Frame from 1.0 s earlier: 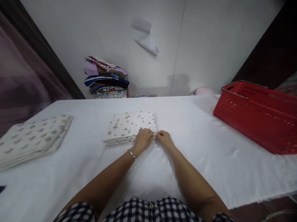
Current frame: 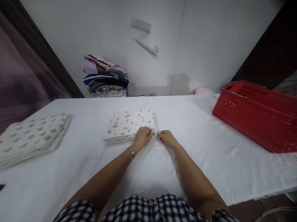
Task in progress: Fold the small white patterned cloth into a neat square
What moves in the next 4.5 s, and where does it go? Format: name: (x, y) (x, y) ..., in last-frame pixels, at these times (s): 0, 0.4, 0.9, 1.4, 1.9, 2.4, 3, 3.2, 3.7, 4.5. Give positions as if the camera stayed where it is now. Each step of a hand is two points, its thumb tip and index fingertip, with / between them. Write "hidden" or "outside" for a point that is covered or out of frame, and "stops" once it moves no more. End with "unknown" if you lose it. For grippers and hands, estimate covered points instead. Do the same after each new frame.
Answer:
right hand: (158, 134)/(160, 139) (155, 134)/(158, 139) (156, 133)/(157, 137) (158, 132)/(159, 138) (156, 133)/(157, 137) (154, 135)/(155, 131) stops

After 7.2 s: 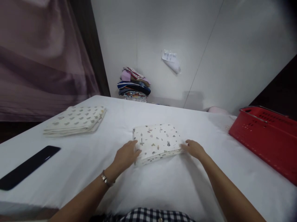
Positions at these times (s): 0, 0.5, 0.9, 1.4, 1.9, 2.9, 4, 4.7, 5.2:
small white patterned cloth: (157, 142) (157, 140) (155, 142) (154, 144) (155, 143) (157, 141) (159, 142) (155, 141) (152, 139)
left hand: (141, 149)/(139, 141) (153, 145)/(147, 136) (152, 135)/(146, 128) (148, 132)/(142, 127) (148, 132)/(143, 127) (154, 139)/(149, 132) (132, 132)/(133, 129) (133, 126)/(134, 126) (143, 128)/(142, 123)
right hand: (180, 144)/(183, 144) (166, 141)/(168, 134) (162, 135)/(164, 128) (161, 129)/(164, 124) (158, 130)/(161, 124) (157, 142)/(158, 134) (173, 128)/(174, 126) (172, 126)/(170, 121) (157, 127)/(157, 121)

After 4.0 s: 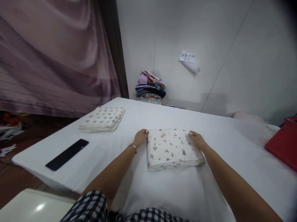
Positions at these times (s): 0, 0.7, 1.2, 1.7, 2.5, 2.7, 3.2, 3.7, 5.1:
small white patterned cloth: (173, 147) (169, 146) (166, 143) (168, 142) stops
left hand: (146, 134)/(147, 131) (148, 128)/(149, 127) (158, 131)/(156, 125) (163, 141)/(160, 133) (164, 156)/(165, 153) (167, 153)/(168, 154) (167, 154)/(171, 155) (173, 154)/(172, 156) (173, 153)/(173, 155)
right hand: (189, 134)/(190, 131) (188, 132)/(186, 126) (172, 131)/(172, 125) (169, 142)/(169, 134) (183, 157)/(179, 155) (181, 155)/(178, 154) (182, 153)/(179, 154) (181, 153)/(180, 154) (179, 154)/(177, 152)

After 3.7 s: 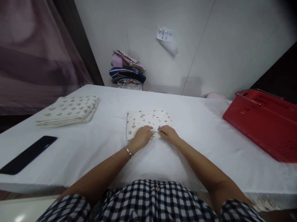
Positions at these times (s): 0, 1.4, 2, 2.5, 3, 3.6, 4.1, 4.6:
left hand: (152, 134)/(152, 136) (153, 133)/(152, 135) (146, 133)/(147, 134) (145, 136)/(145, 138) (144, 136)/(147, 133) (148, 134)/(150, 135) (151, 133)/(152, 134) (152, 135)/(151, 137)

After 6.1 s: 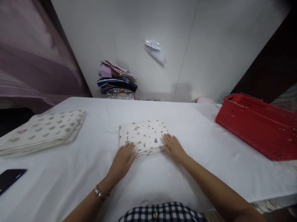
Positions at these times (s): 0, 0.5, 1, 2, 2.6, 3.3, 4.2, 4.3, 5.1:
small white patterned cloth: (144, 138) (144, 137) (145, 138) (144, 139) (144, 128) stops
left hand: (136, 154)/(137, 145) (143, 148)/(142, 139) (137, 133)/(132, 127) (128, 129)/(124, 130) (125, 127)/(123, 125) (140, 137)/(142, 137) (144, 135)/(146, 136) (146, 135)/(148, 136) (150, 136)/(151, 138)
right hand: (162, 147)/(161, 138) (152, 135)/(154, 127) (152, 127)/(156, 121) (163, 131)/(166, 129) (161, 128)/(166, 124) (154, 137)/(151, 137) (155, 135)/(152, 136) stops

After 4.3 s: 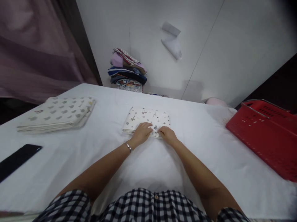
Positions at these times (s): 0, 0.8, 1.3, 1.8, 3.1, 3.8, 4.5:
left hand: (151, 131)/(152, 133) (155, 133)/(156, 135) (155, 132)/(156, 133) (153, 132)/(154, 133) (154, 132)/(155, 133) (151, 134)/(154, 133) (141, 132)/(144, 131)

